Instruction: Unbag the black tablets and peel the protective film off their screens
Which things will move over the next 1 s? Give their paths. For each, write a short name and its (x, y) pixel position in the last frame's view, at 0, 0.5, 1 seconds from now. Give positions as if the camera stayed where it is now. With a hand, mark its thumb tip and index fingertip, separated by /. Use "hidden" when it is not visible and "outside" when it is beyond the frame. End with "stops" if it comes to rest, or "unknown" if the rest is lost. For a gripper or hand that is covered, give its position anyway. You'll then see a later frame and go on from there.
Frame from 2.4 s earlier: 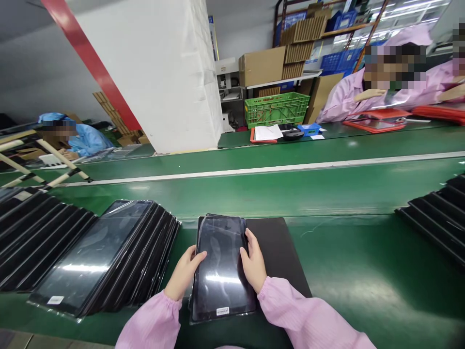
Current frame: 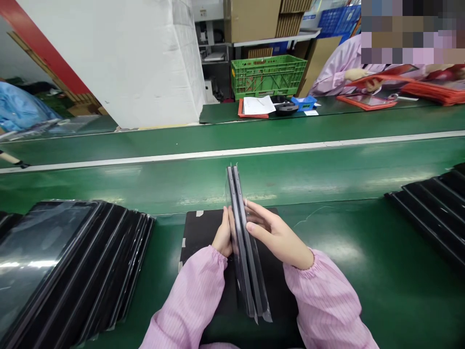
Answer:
black tablet in clear film: (249, 242) (252, 239) (260, 234)
right hand: (244, 224)/(238, 198) (245, 217)/(240, 195) (255, 210)/(245, 193)

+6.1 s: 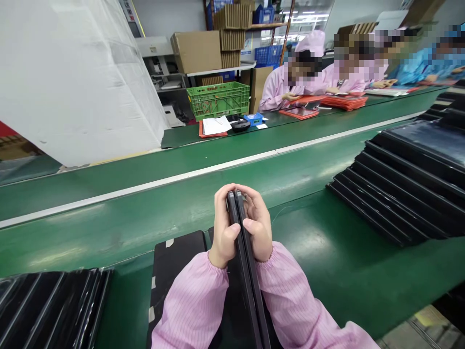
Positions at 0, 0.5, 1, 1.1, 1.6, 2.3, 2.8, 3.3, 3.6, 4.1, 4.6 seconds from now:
black tablet in clear film: (243, 267) (245, 275) (253, 280) (252, 281) (254, 283) (254, 288) (255, 286) (255, 289) (254, 294) (253, 296) (265, 277)
black tablet in clear film: (251, 267) (254, 276) (261, 280) (262, 282) (264, 284) (264, 289) (265, 287) (265, 290) (267, 295) (268, 298) (295, 279)
right hand: (241, 220)/(236, 189) (244, 225)/(241, 193) (249, 237)/(245, 194) (250, 244)/(245, 197) (252, 250)/(247, 201) (251, 260)/(247, 209) (254, 262)/(247, 209) (256, 252)/(249, 214) (257, 256)/(255, 226) (256, 256)/(255, 232) (277, 299)/(307, 284)

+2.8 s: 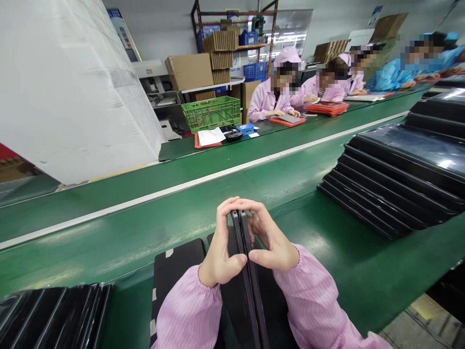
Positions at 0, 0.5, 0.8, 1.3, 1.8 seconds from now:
black tablet in clear film: (246, 277) (245, 279) (245, 283) (244, 285) (257, 271)
black tablet in clear film: (254, 277) (254, 279) (255, 283) (256, 285) (283, 270)
left hand: (251, 260)/(242, 206) (246, 246)/(241, 213) (248, 250)/(246, 219) (248, 256)/(246, 227) (228, 220)/(242, 232)
right hand: (245, 257)/(237, 210) (245, 247)/(238, 215) (246, 250)/(244, 224) (246, 251)/(243, 229) (265, 286)/(284, 266)

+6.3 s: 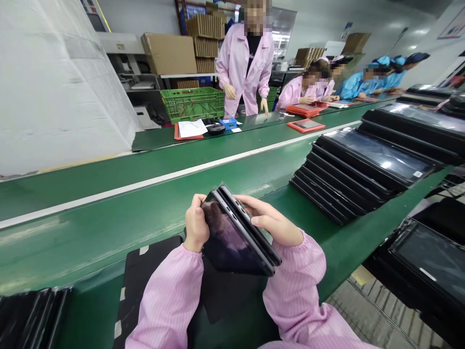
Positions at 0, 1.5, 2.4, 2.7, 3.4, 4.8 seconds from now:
black tablet in clear film: (232, 238) (231, 245) (229, 251) (228, 258) (234, 264) (195, 252)
black tablet in clear film: (251, 225) (245, 236) (246, 244) (246, 252) (256, 254) (204, 250)
left hand: (197, 207)/(209, 206) (195, 207)/(207, 208) (197, 212)/(209, 208) (198, 220)/(219, 206) (205, 214)/(225, 209) (166, 188)/(189, 198)
right hand: (247, 221)/(226, 198) (255, 245)/(232, 221) (251, 278)/(234, 232) (242, 312)/(230, 241) (241, 265)/(240, 261) (208, 261)/(194, 229)

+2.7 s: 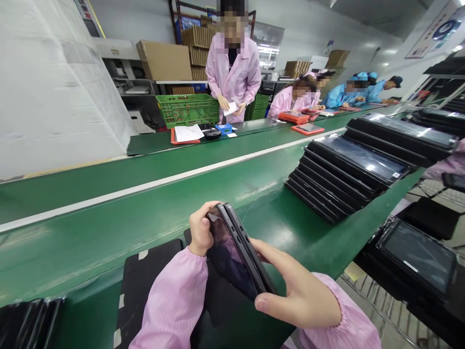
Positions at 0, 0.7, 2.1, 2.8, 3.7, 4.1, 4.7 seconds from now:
black tablet in clear film: (234, 254) (239, 261) (199, 253) (206, 251) (210, 256) (214, 258) (208, 261)
black tablet in clear film: (251, 248) (259, 250) (207, 251) (213, 249) (218, 254) (223, 255) (216, 259)
left hand: (204, 219)/(222, 207) (209, 214)/(227, 209) (169, 190)/(190, 200) (179, 188)/(194, 199) (186, 191)/(204, 201) (190, 192)/(206, 203) (181, 189)/(199, 198)
right hand: (251, 303)/(237, 238) (247, 260)/(245, 257) (214, 259)/(199, 230) (200, 218)/(193, 200) (212, 236)/(201, 201) (217, 238)/(204, 203) (205, 224)/(195, 197)

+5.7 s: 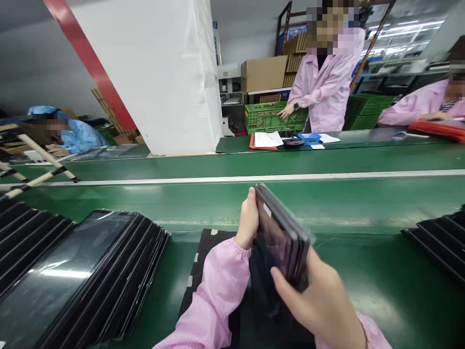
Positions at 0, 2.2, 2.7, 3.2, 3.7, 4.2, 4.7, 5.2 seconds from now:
black tablet in clear film: (273, 247) (243, 322) hidden hidden hidden hidden (205, 278) (195, 278)
black tablet in clear film: (296, 242) (282, 334) (253, 281) (251, 273) (248, 275) (242, 278) (322, 279) (280, 278)
left hand: (253, 186)/(266, 202) outside/(231, 295) (237, 322)/(241, 289) (238, 315)/(242, 302) (237, 326)/(234, 307) (236, 314)/(232, 300) (204, 300)/(199, 291) (190, 300)/(186, 288)
right hand: (279, 266)/(281, 228) (295, 310)/(286, 304) (276, 266)/(277, 250) unknown

